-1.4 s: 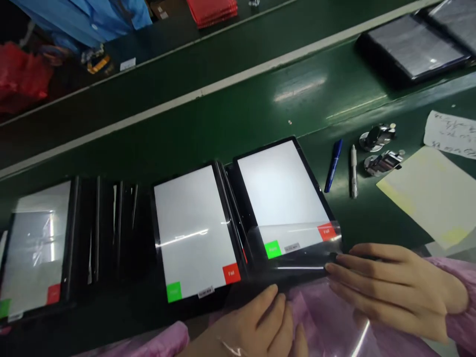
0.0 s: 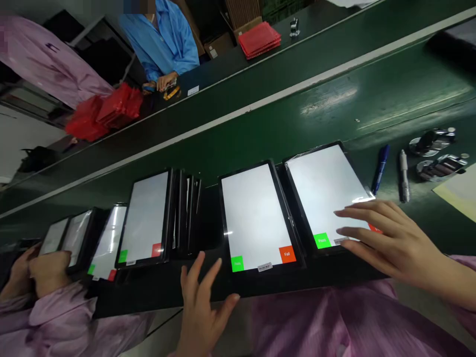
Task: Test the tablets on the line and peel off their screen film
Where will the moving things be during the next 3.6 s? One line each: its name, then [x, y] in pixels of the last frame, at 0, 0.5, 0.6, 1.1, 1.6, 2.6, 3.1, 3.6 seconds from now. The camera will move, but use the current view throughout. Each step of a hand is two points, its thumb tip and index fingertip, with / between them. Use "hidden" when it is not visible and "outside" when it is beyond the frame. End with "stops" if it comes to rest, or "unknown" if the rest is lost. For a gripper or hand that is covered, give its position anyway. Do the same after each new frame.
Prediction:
black tablet: [257, 218] [257, 218] [257, 218] [251, 226] [259, 226] [265, 218] [261, 217] [261, 219]
black tablet: [332, 196] [332, 196] [332, 196] [332, 196] [332, 200] [331, 210] stops
clear screen film: [332, 196] [332, 196] [332, 196] [332, 196] [332, 200] [331, 210] stops
left hand: [225, 284]/[221, 261] [237, 265]/[239, 240] [228, 270]/[228, 237] [208, 212]/[210, 206] [210, 171]/[233, 174] [222, 167]/[233, 169] [206, 207]/[214, 200] [233, 256]/[220, 235]
right hand: [343, 237]/[341, 236] [362, 205]/[346, 199] [374, 178]/[364, 170] [402, 173]/[387, 167] unknown

